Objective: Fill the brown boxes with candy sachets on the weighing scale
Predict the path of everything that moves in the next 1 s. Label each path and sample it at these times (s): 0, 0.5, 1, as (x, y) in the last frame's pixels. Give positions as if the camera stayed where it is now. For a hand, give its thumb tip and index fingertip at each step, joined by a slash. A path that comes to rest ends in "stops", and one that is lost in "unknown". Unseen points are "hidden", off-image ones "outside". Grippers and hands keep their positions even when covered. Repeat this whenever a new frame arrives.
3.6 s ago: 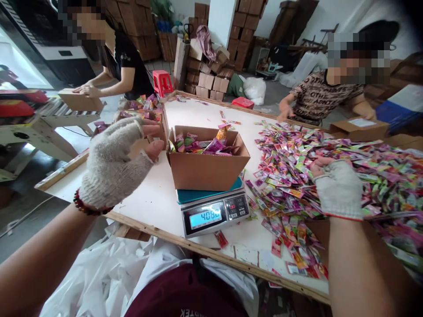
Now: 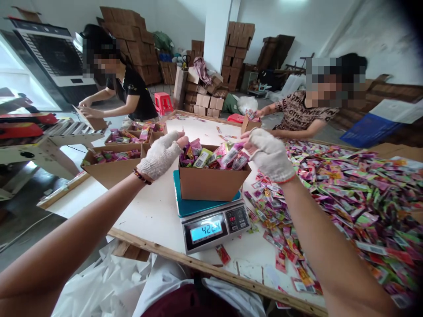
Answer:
pink and white candy sachet: (233, 153) (266, 160) (298, 167)
left hand: (190, 138)/(188, 139) (171, 128)/(174, 123) (215, 137)/(219, 130)

